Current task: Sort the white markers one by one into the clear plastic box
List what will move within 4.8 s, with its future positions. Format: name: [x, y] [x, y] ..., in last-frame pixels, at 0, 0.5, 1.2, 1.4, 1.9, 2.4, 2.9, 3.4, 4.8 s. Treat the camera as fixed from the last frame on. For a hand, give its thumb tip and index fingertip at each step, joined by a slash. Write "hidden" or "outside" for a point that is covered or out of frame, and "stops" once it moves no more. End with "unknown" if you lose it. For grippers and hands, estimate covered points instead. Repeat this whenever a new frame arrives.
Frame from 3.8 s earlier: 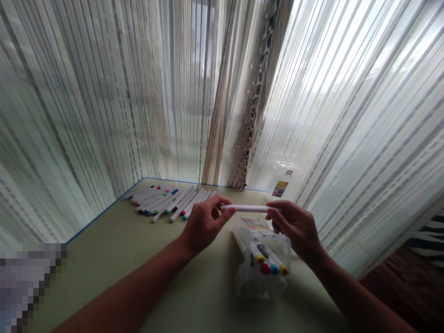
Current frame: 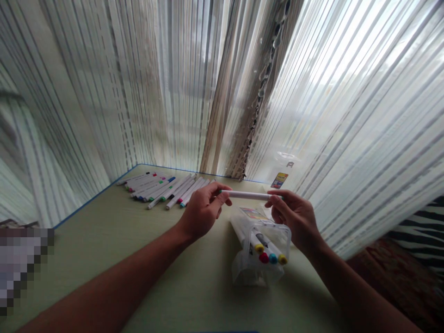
left hand: [231, 193]/[232, 193] [227, 191]/[232, 191] [224, 188]/[230, 190] [223, 186]/[228, 187] [233, 195]/[229, 193] [237, 199]/[231, 201] [233, 194]/[230, 190] stops
right hand: [270, 197]/[268, 195] [275, 195]/[268, 191] [277, 193]/[267, 188] [278, 193]/[267, 190] [276, 194]/[268, 197] [268, 199]/[267, 201] [275, 194]/[267, 198] [270, 199]/[267, 195] [263, 203]/[264, 197]

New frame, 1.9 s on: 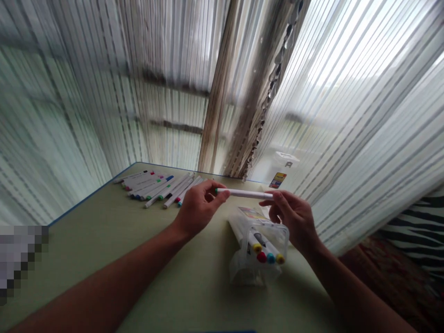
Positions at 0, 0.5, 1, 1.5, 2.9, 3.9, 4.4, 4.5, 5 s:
white marker with green ends: [247, 193] [247, 197] [247, 193] [247, 192] [245, 193] [248, 199] [248, 198] [247, 199] [236, 190]
left hand: [231, 194]/[227, 193] [235, 198]/[229, 200] [231, 193]/[228, 189] [230, 191]/[227, 191] [230, 192]/[227, 190] [244, 203]/[241, 195] [243, 202]/[241, 195] [243, 202]/[241, 196] [216, 182]/[216, 184]
right hand: [274, 194]/[267, 197] [266, 199]/[265, 201] [274, 194]/[265, 197] [268, 198]/[265, 194] [262, 203]/[263, 196] [253, 211]/[255, 202] [255, 209]/[255, 201] [254, 209]/[255, 201] [263, 204]/[263, 194]

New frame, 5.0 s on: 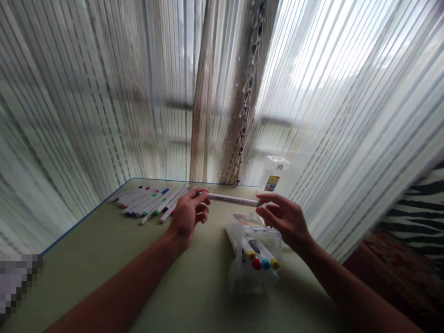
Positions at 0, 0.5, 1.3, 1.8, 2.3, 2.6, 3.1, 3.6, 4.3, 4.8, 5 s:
white marker with green ends: [229, 199] [225, 196] [236, 201] [239, 203] [239, 201] [239, 200] [239, 201] [238, 203] [240, 210] stops
left hand: [209, 193]/[209, 195] [206, 197]/[208, 195] [225, 197]/[220, 197] [233, 208]/[230, 202] [219, 198]/[218, 200] [220, 199]/[219, 198] [226, 202]/[222, 201] [222, 198]/[220, 205] [235, 218]/[232, 208] stops
right hand: [256, 211]/[256, 200] [264, 204]/[258, 200] [255, 211]/[254, 202] [253, 211]/[252, 204] [258, 206]/[257, 202] [260, 205]/[258, 201] [262, 204]/[259, 201] [258, 207]/[257, 202] [253, 219]/[252, 209] stops

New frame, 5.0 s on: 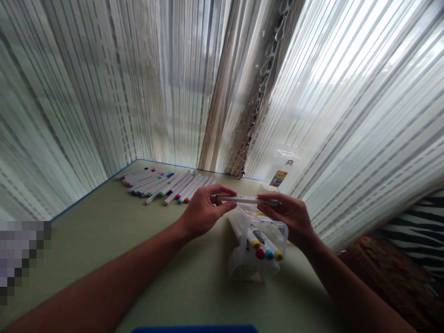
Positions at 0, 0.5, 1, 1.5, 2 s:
white marker with green ends: [246, 200] [245, 200] [246, 199] [247, 198] [258, 191]
left hand: [240, 207]/[238, 198] [240, 207]/[237, 199] [241, 205]/[235, 198] [239, 205]/[232, 197] [227, 189]/[224, 189]
right hand: [258, 209]/[258, 199] [258, 209]/[258, 199] [258, 207]/[257, 199] [259, 207]/[257, 197] [273, 192]/[270, 192]

